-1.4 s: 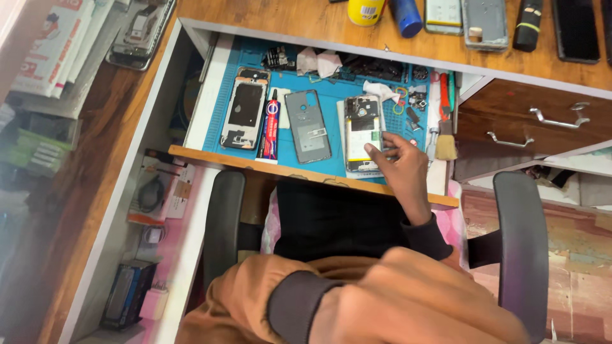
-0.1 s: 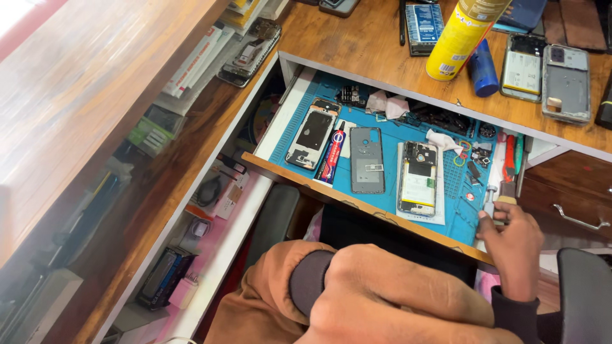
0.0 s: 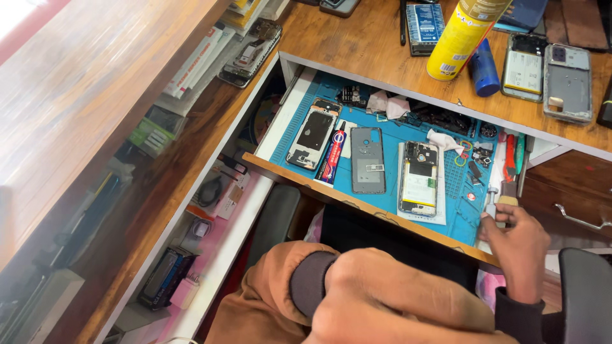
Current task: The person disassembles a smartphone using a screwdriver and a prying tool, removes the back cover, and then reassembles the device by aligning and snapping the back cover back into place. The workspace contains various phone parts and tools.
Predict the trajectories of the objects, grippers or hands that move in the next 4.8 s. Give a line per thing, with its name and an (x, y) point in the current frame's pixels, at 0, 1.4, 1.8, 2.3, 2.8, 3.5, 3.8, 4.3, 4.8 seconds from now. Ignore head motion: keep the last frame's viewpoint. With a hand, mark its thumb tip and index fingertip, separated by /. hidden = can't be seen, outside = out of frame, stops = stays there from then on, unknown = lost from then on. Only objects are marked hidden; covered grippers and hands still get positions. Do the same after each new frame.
silver precision screwdriver: (491, 204) (398, 129) (390, 128) (394, 134) (395, 151) (406, 148) (412, 145) (388, 151) (419, 153)
left hand: (474, 325)/(471, 320) (348, 124)/(344, 121) (351, 125)/(346, 122) (351, 125)/(348, 123) (361, 139)/(359, 135) (377, 166)/(374, 157) (369, 154)/(366, 149) (361, 144)/(360, 141) (364, 150)/(362, 147)
right hand: (485, 216)/(497, 208) (383, 134)/(400, 112) (377, 132)/(394, 109) (383, 139)/(397, 114) (383, 156)/(400, 129) (400, 147)/(422, 125) (401, 143)/(430, 120) (379, 155)/(394, 125) (417, 151)/(437, 129)

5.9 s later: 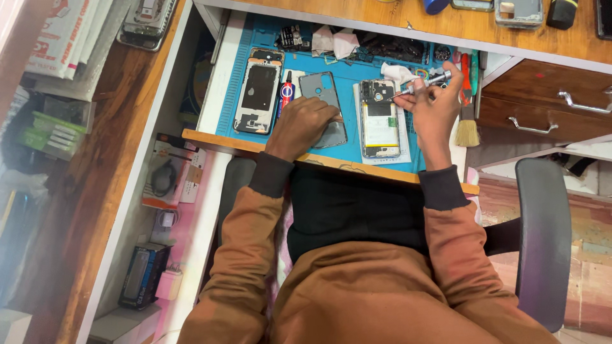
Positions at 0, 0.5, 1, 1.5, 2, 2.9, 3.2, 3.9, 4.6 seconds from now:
silver precision screwdriver: (424, 84) (426, 84) (418, 77) (406, 83) (404, 80) (409, 81) (378, 95) (381, 96) (412, 87)
right hand: (417, 81)/(444, 63) (417, 82)/(445, 61) (411, 78)/(425, 50) (408, 84)/(405, 58) (405, 90)/(402, 57) (397, 86)/(417, 51) (365, 104)/(399, 67) (367, 104)/(404, 67) (400, 92)/(430, 68)

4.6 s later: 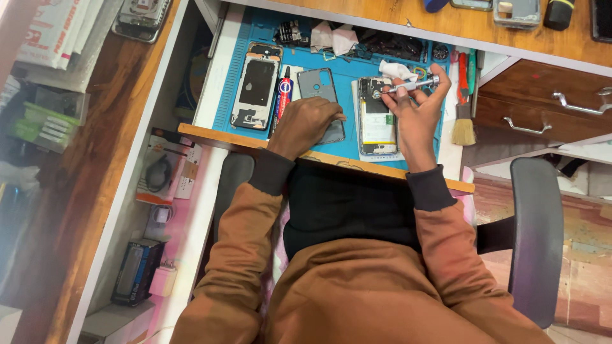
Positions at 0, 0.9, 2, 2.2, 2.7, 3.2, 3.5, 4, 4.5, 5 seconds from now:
silver precision screwdriver: (411, 85) (409, 84) (383, 82) (382, 83) (378, 75) (387, 77) (390, 87) (372, 94) (372, 95) (384, 86)
right hand: (399, 90)/(430, 66) (396, 90)/(433, 60) (381, 87)/(389, 52) (386, 89)/(384, 55) (378, 83)/(375, 52) (384, 80)/(395, 45) (380, 91)/(418, 58) (361, 101)/(395, 64) (361, 101)/(392, 65) (376, 93)/(409, 57)

